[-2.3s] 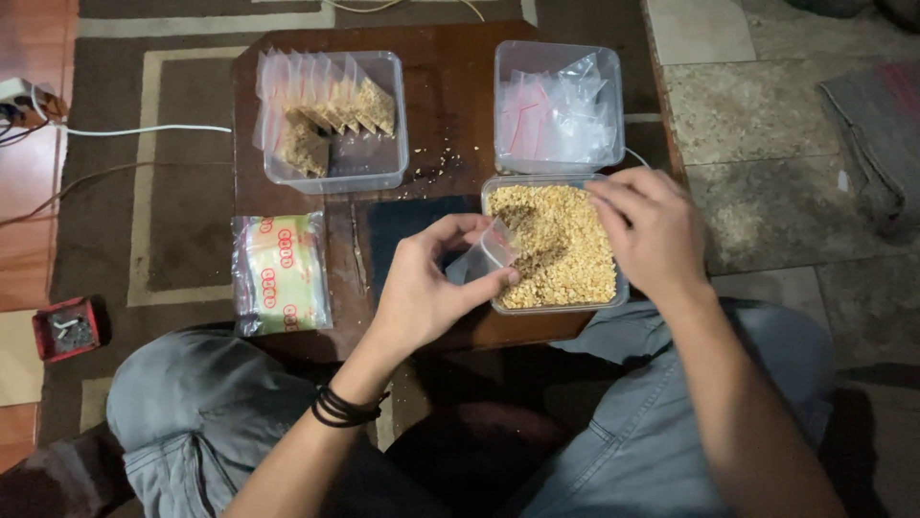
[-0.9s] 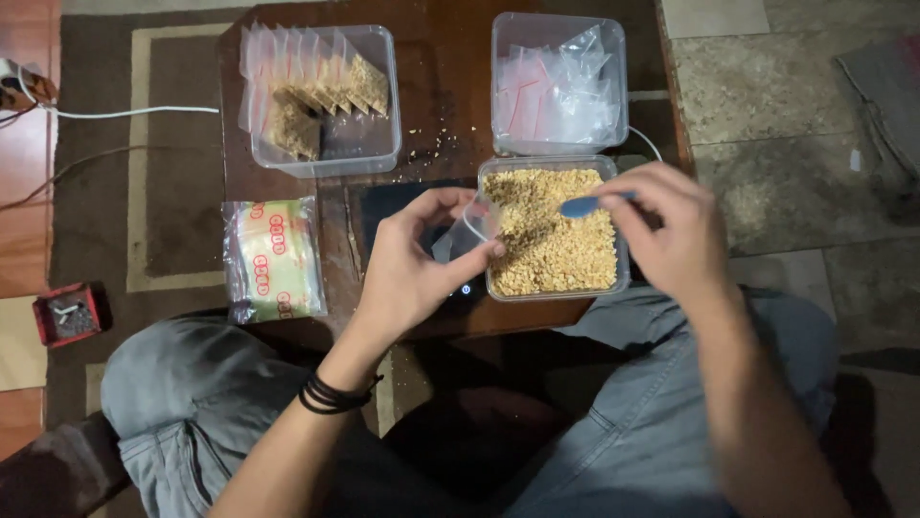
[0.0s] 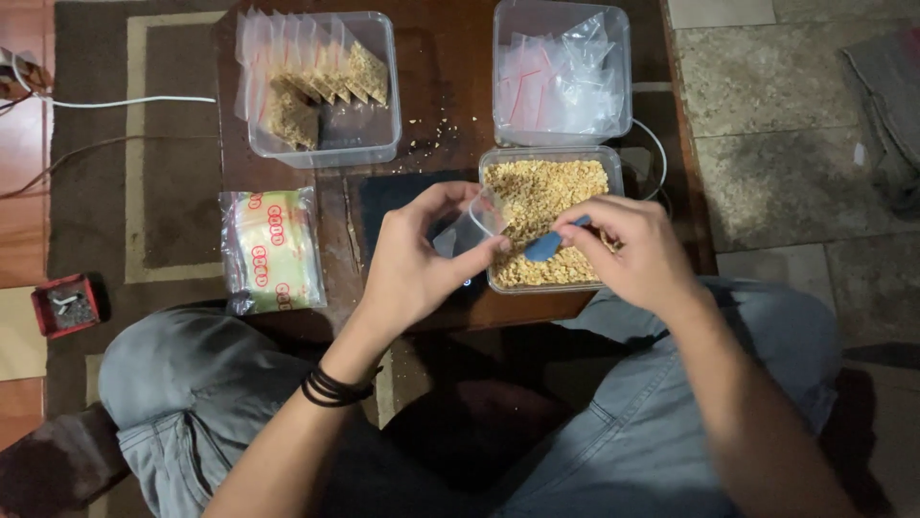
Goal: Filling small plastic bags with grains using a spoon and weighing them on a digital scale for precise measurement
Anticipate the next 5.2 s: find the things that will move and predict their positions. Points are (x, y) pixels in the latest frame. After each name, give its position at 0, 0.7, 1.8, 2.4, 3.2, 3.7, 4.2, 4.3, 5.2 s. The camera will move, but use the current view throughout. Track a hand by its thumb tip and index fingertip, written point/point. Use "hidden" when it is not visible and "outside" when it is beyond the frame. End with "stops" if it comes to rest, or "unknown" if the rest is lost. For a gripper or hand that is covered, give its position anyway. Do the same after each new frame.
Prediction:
small clear zip bag: (471, 224) (474, 226) (474, 229) (479, 225) (501, 240) (531, 236) (518, 225) (513, 219) (520, 223)
blue plastic spoon: (558, 237) (554, 257) (558, 188) (587, 185) (577, 201) (577, 200) (618, 194) (610, 205) (591, 204)
left hand: (509, 247)/(484, 198) (506, 248)/(483, 199) (505, 253)/(490, 205) (504, 249)/(488, 202) (516, 266)/(501, 215) (541, 271)/(527, 213) (542, 247)/(522, 203) (539, 241)/(517, 190) (542, 247)/(517, 199)
right hand: (566, 231)/(554, 230) (561, 244)/(551, 247) (568, 193)/(552, 180) (598, 179)/(588, 177) (578, 197)/(568, 195) (577, 196)/(568, 193) (637, 183)/(630, 182) (622, 197)/(618, 197) (598, 197)/(588, 195)

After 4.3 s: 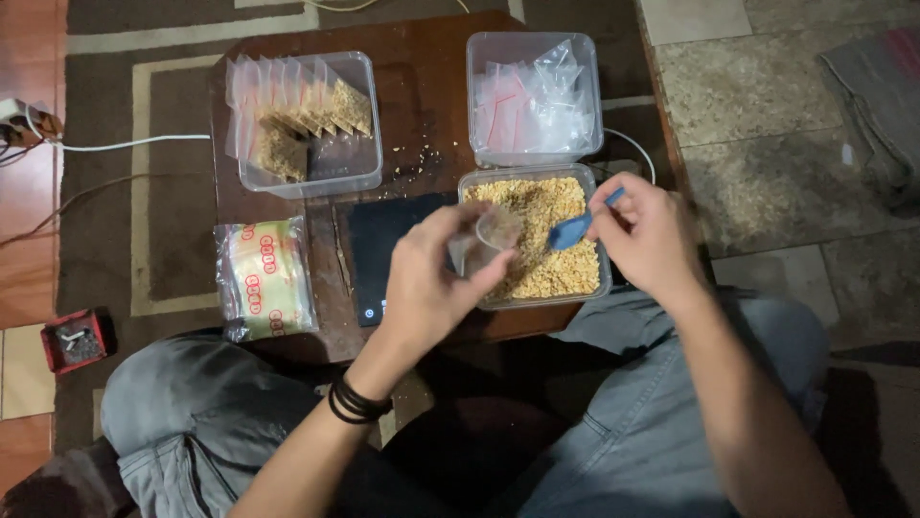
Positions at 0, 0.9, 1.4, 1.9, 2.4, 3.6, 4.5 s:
small clear zip bag: (486, 239) (494, 242) (522, 254) (487, 228) (471, 216) (495, 243) (499, 241)
blue plastic spoon: (585, 220) (567, 220) (587, 209) (571, 191) (540, 248) (587, 214) (597, 193)
left hand: (512, 259)/(488, 211) (516, 264)/(489, 219) (544, 278)/(524, 228) (514, 245)/(490, 203) (498, 231)/(469, 185) (523, 266)/(502, 218) (531, 264)/(505, 211)
right hand: (596, 211)/(593, 212) (573, 212)/(564, 211) (599, 200)/(591, 198) (600, 191)/(586, 178) (568, 249)/(544, 244) (606, 196)/(594, 199) (630, 180)/(614, 181)

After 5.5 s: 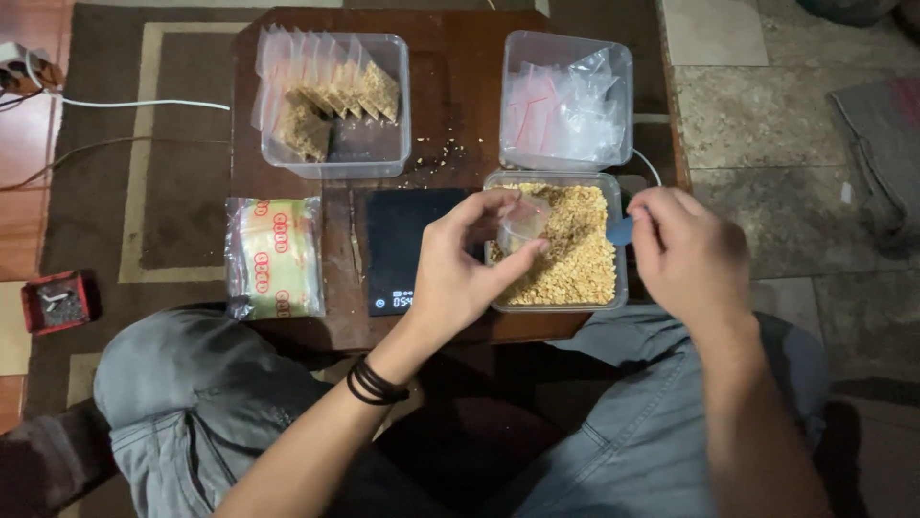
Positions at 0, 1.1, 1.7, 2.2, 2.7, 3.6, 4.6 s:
small clear zip bag: (517, 229) (547, 259) (548, 261) (522, 234) (527, 238) (547, 255) (514, 222)
blue plastic spoon: (627, 229) (606, 230) (588, 239) (605, 211) (573, 243) (582, 238) (572, 236)
left hand: (540, 251)/(518, 201) (570, 279)/(555, 236) (570, 289)/(557, 233) (553, 253)/(527, 210) (554, 258)/(528, 210) (566, 279)/(551, 227) (539, 238)/(511, 196)
right hand: (644, 215)/(638, 209) (613, 213)/(600, 219) (605, 232)/(590, 230) (633, 201)/(617, 199) (585, 229)/(574, 236) (603, 232)/(586, 228) (599, 228)/(581, 222)

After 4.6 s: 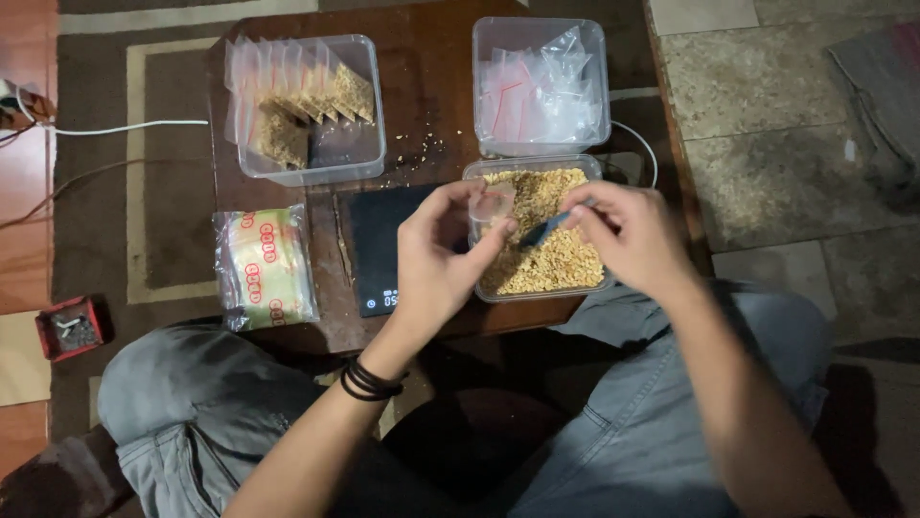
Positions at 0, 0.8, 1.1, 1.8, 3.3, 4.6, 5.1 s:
small clear zip bag: (490, 213) (496, 219) (497, 218) (501, 223) (499, 218) (525, 243) (527, 247)
blue plastic spoon: (553, 223) (562, 243) (579, 220) (574, 229) (573, 207) (603, 218) (571, 220)
left hand: (515, 227)/(485, 187) (516, 233)/(491, 197) (518, 235)/(489, 195) (524, 237)/(495, 195) (517, 231)/(499, 197) (541, 263)/(527, 220) (544, 264)/(536, 210)
right hand: (580, 213)/(562, 208) (573, 235)/(560, 232) (595, 216)/(581, 212) (578, 222)/(564, 220) (600, 201)/(583, 195) (626, 202)/(605, 199) (592, 208)/(573, 204)

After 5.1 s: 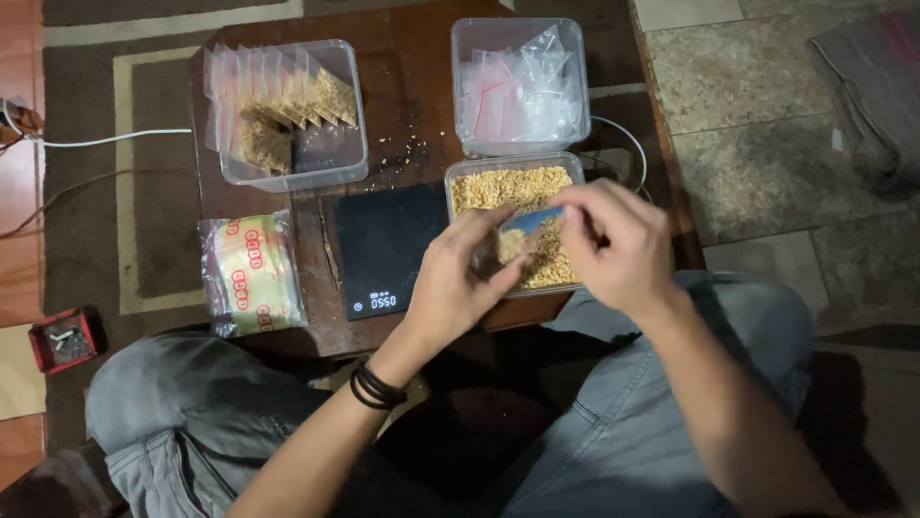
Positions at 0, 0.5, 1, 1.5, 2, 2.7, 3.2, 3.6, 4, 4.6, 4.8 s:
small clear zip bag: (507, 246) (491, 225) (488, 229) (520, 206) (522, 213) (513, 218) (512, 210) (513, 216) (538, 218) (543, 232) (544, 232)
blue plastic spoon: (540, 217) (556, 205) (583, 189) stops
left hand: (524, 262)/(515, 209) (511, 237)/(489, 201) (518, 241)/(474, 215) (517, 250)/(498, 227) (522, 256)/(501, 233) (517, 249)/(497, 246) (518, 250)/(489, 250) (518, 249)/(494, 249) (500, 229)/(488, 182) (490, 262)/(517, 190) (489, 260)/(517, 197)
right hand: (569, 205)/(550, 201) (589, 202)/(584, 203) (501, 257)/(500, 220) (512, 226)/(525, 200) (517, 232)/(533, 198) (508, 236)/(514, 205) (515, 251)/(526, 200) (508, 258)/(511, 208) (538, 231)/(536, 204) (542, 239)/(530, 225) (542, 237)/(530, 225)

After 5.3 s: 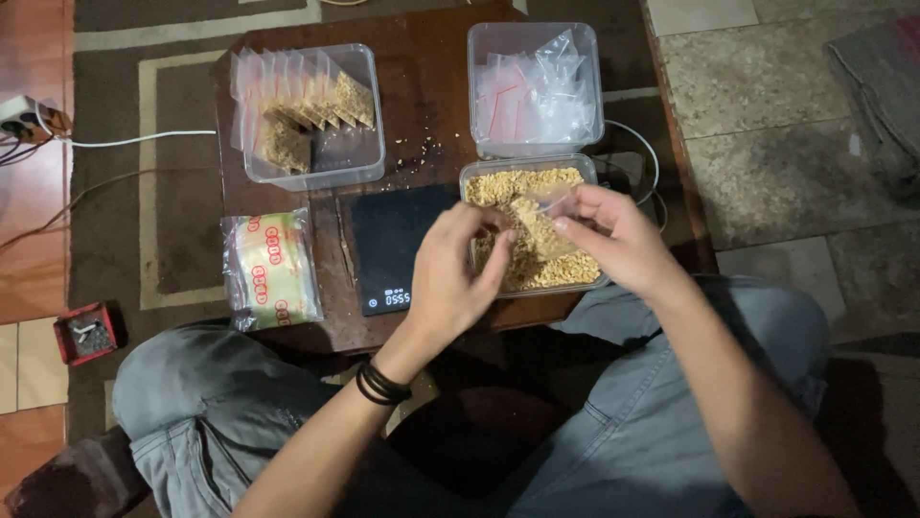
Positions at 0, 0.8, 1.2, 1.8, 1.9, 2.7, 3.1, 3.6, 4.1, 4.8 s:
small clear zip bag: (540, 223) (535, 219) (534, 211) (526, 223) (524, 224) (532, 221) (523, 222) (530, 217) (527, 225) (529, 244)
left hand: (514, 236)/(507, 232) (533, 250)/(508, 247) (526, 241)/(511, 236) (521, 238)/(509, 230) (526, 241)/(508, 229) (547, 276)/(499, 260) (544, 262)/(521, 257) (538, 258)/(504, 264) (530, 254)/(510, 244) (531, 241)/(523, 229)
right hand: (559, 226)/(549, 217) (539, 213)/(527, 190) (519, 242)/(527, 230) (521, 236)/(521, 204) (525, 230)/(522, 211) (533, 248)/(535, 218) (523, 260)/(521, 213) (517, 251)/(520, 215) (534, 227)/(525, 202) (526, 233)/(527, 226)

